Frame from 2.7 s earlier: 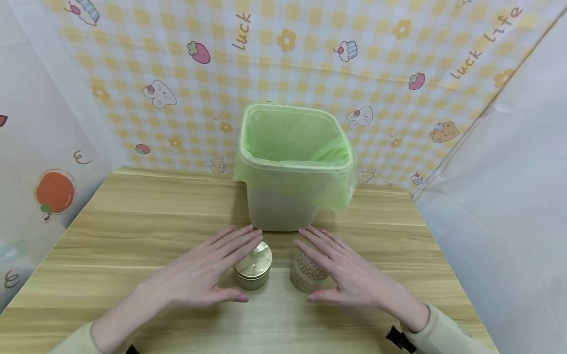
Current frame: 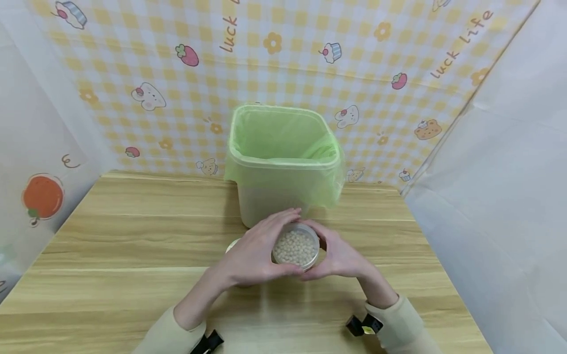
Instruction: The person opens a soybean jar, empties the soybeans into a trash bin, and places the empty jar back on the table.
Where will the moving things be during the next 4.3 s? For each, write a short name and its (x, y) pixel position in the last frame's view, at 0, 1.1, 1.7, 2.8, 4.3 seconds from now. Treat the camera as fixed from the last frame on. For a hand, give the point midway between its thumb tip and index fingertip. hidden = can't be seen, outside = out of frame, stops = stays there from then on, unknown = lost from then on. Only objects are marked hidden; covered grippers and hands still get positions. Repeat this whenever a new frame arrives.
clear plastic soybean jar: (295, 251) (294, 247) (296, 240) (296, 272) (292, 259)
translucent round plastic lid: (296, 245) (294, 241) (297, 234) (297, 259) (294, 247)
left hand: (300, 244) (300, 245) (298, 236) (297, 259) (286, 241)
right hand: (292, 252) (291, 247) (293, 239) (294, 269) (290, 259)

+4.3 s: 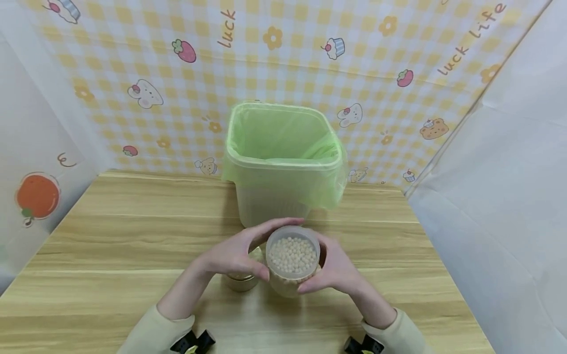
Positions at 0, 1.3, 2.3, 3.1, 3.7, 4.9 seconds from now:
clear plastic soybean jar: (291, 264) (296, 243) (292, 275) (292, 253) (310, 242) (368, 218)
translucent round plastic lid: (293, 252) (296, 238) (291, 262) (291, 245) (284, 236) (314, 272)
left hand: (284, 246) (297, 240) (292, 260) (293, 248) (286, 237) (312, 270)
right hand: (289, 263) (293, 243) (289, 272) (288, 256) (303, 245) (361, 216)

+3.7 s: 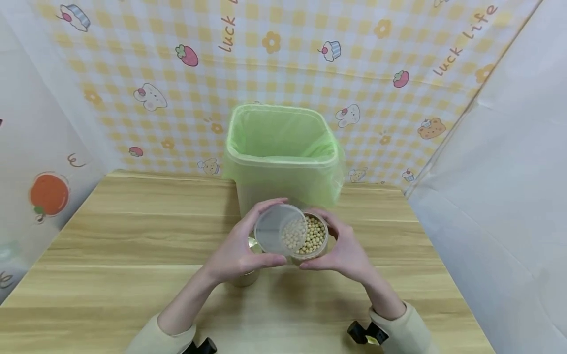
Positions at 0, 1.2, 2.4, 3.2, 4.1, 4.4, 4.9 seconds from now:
clear plastic soybean jar: (307, 237) (362, 214) (359, 215) (354, 213) (362, 173) (360, 155) (347, 123)
translucent round plastic lid: (281, 230) (310, 266) (308, 286) stops
left hand: (283, 231) (310, 265) (308, 287) (305, 290) (261, 193) (239, 170) (214, 146)
right hand: (300, 240) (356, 212) (353, 212) (349, 211) (355, 169) (353, 151) (341, 116)

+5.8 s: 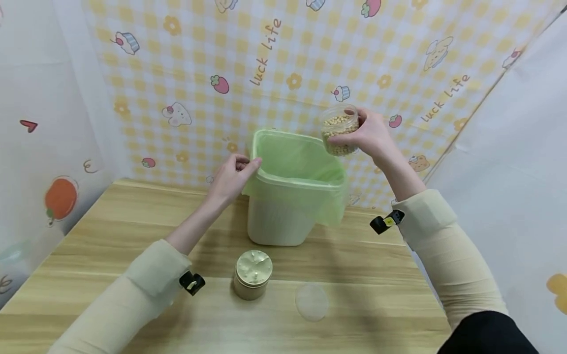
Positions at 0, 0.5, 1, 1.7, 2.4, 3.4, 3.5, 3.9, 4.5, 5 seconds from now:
clear plastic soybean jar: (341, 131) (329, 130) (321, 132) (317, 132) stops
right hand: (334, 123) (322, 125) (314, 134) stops

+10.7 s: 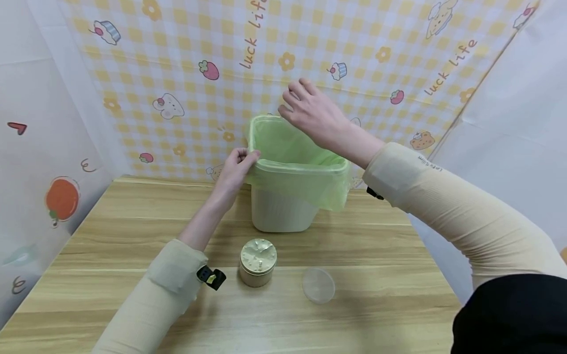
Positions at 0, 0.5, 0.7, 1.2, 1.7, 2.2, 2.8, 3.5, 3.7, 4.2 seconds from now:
clear plastic soybean jar: (300, 116) (320, 114) (332, 111) (366, 130) (389, 177) (376, 228) (359, 261) (353, 269) stops
left hand: (252, 154) (252, 153) (252, 153) (251, 151) (251, 150) (250, 149) (247, 151) (235, 178) (240, 190) (243, 205)
right hand: (296, 109) (316, 101) (329, 109) (361, 130) (380, 175) (370, 227) (356, 263) (357, 255) (349, 244) (318, 239)

